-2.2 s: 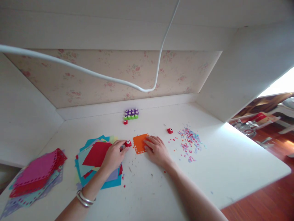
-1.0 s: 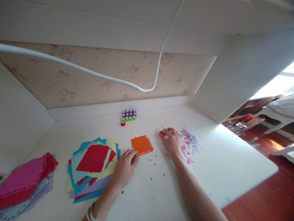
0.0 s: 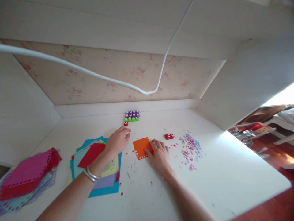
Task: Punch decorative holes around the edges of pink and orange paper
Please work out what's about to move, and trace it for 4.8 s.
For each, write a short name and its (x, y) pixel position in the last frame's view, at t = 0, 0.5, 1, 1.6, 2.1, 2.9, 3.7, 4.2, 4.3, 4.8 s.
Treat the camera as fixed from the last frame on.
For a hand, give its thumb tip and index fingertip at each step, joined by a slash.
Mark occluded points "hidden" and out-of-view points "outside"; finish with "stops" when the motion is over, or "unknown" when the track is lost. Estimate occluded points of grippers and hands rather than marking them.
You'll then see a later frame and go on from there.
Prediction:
orange paper square: (142, 148) (146, 147) (147, 144) (143, 149) (142, 149) (142, 153) stops
red craft punch: (126, 124) (125, 127) (130, 150) (130, 151) (130, 151) (131, 153) (132, 153) stops
left hand: (129, 133)/(132, 132) (122, 129)/(128, 127) (129, 151)/(132, 148) (130, 154)/(131, 149) (129, 155)/(131, 149) (131, 156)/(132, 148) (130, 154)/(133, 150) (131, 148)/(133, 149) (133, 149)/(134, 153) (134, 151)/(132, 153)
right hand: (147, 149)/(148, 143) (151, 148)/(151, 141) (153, 143)/(154, 136) (148, 147)/(149, 138) (147, 147)/(148, 138) (147, 152)/(147, 139) (145, 154)/(141, 149) stops

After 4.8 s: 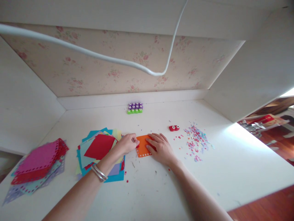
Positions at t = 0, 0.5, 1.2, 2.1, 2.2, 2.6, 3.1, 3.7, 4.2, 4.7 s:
orange paper square: (144, 145) (144, 146) (146, 145) (149, 145) (149, 145) (146, 145) (147, 150) (149, 147) (150, 140) (150, 141)
red craft punch: (137, 145) (136, 147) (130, 145) (169, 129) stops
green craft punch: (129, 112) (129, 112) (129, 112) (129, 112) (129, 112) (129, 112) (129, 112) (130, 137) (137, 139) (138, 139)
left hand: (137, 143)/(135, 144) (138, 143)/(137, 147) (130, 148)/(132, 141) (143, 155)/(146, 153) (143, 156)/(146, 154) (130, 129)/(133, 128) (123, 118)/(131, 112) (130, 138)/(132, 136) (135, 142)/(137, 138) (136, 143)/(138, 138)
right hand: (148, 146)/(145, 141) (150, 145)/(145, 141) (152, 144)/(146, 138) (170, 129)/(169, 127) (170, 128)/(170, 127) (151, 141)/(153, 134) (155, 140)/(151, 136) (154, 142)/(150, 137) (155, 137)/(151, 136) (154, 137)/(150, 136)

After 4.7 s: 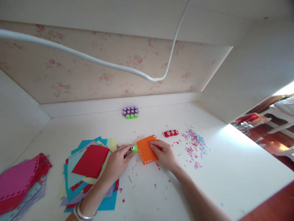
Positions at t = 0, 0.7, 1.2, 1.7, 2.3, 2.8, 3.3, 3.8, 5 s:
orange paper square: (148, 150) (147, 152) (146, 153) (145, 153) (144, 154) (145, 155) (148, 156) (150, 154) (146, 153)
green craft punch: (135, 149) (135, 149) (136, 150) (137, 151) (137, 151) (132, 153) (136, 152) (165, 133) (176, 127)
left hand: (133, 152)/(135, 147) (133, 153)/(135, 147) (135, 153)/(137, 148) (133, 151)/(136, 149) (137, 147)/(133, 153) (132, 147)/(130, 155) (135, 153)/(141, 147) (141, 157)/(143, 149) (130, 128)/(133, 122)
right hand: (152, 145)/(148, 144) (151, 147)/(147, 146) (150, 152)/(146, 144) (148, 152)/(144, 148) (148, 153)/(144, 149) (150, 153)/(144, 149) (149, 154)/(143, 147) (167, 135)/(166, 130) (150, 151)/(152, 140)

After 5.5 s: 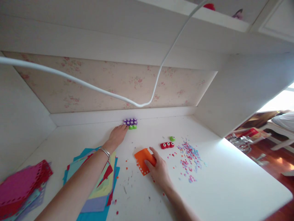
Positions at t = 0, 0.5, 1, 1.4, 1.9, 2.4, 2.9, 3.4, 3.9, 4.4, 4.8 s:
orange paper square: (145, 160) (146, 157) (143, 162) (142, 163) (141, 164) (140, 166) (141, 167) (141, 168) (141, 168) (140, 168) (140, 170)
green craft punch: (127, 127) (123, 144) (126, 164) (125, 163) (127, 164) (127, 164) (127, 164) (127, 163) (127, 164) stops
left hand: (122, 132)/(129, 128) (123, 146)/(125, 142) (127, 167)/(128, 157) (125, 167)/(125, 161) (126, 168)/(127, 162) stops
right hand: (149, 160)/(150, 148) (148, 157)/(147, 153) (146, 162)/(144, 156) (145, 163)/(143, 157) (145, 165)/(142, 158) (145, 167)/(141, 162) (145, 168)/(141, 162) (145, 167)/(142, 162) (146, 167)/(142, 161) (145, 167)/(141, 162) (144, 169)/(141, 161)

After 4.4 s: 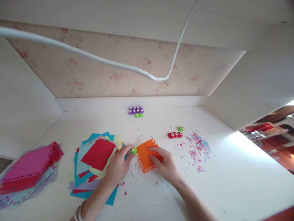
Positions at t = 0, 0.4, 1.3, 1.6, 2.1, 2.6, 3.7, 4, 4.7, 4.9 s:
orange paper square: (148, 155) (147, 157) (145, 158) (145, 158) (145, 160) (145, 160) (151, 164) (151, 164) (155, 165) (154, 165)
green craft punch: (134, 150) (135, 152) (135, 152) (136, 153) (136, 153) (133, 154) (162, 147) (179, 129) (177, 129) (177, 129)
left hand: (133, 154)/(134, 147) (134, 155)/(135, 147) (134, 154)/(135, 148) (134, 148)/(136, 149) (135, 148)/(135, 153) (133, 149)/(134, 153) (142, 175)/(145, 167) (143, 181)/(149, 177) (150, 182)/(158, 177) (150, 183)/(158, 178)

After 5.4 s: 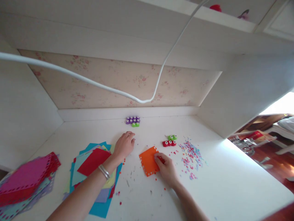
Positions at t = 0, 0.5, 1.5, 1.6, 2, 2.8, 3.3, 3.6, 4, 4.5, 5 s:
orange paper square: (150, 161) (152, 158) (147, 164) (147, 164) (145, 166) (144, 167) (144, 167) (144, 168) (144, 168) (143, 169) (143, 181)
green craft punch: (134, 125) (133, 125) (131, 162) (132, 163) (132, 163) (132, 164) (132, 163) (132, 163) (134, 164) (134, 164) (132, 167)
left hand: (133, 139)/(136, 135) (130, 131)/(135, 130) (129, 166)/(131, 159) (129, 166)/(131, 158) (131, 167)/(131, 157) (129, 167)/(131, 158) (130, 167)/(132, 159) (129, 164)/(131, 157) (134, 158)/(136, 162) (132, 162)/(132, 163) (133, 164)/(132, 164)
right hand: (156, 157)/(153, 157) (156, 156)/(154, 156) (152, 162)/(149, 160) (151, 162)/(148, 160) (150, 165)/(146, 162) (147, 172)/(143, 166) (147, 173)/(142, 166) (147, 173)/(142, 166) (147, 173)/(142, 166) (147, 173)/(142, 166) (146, 175)/(143, 169)

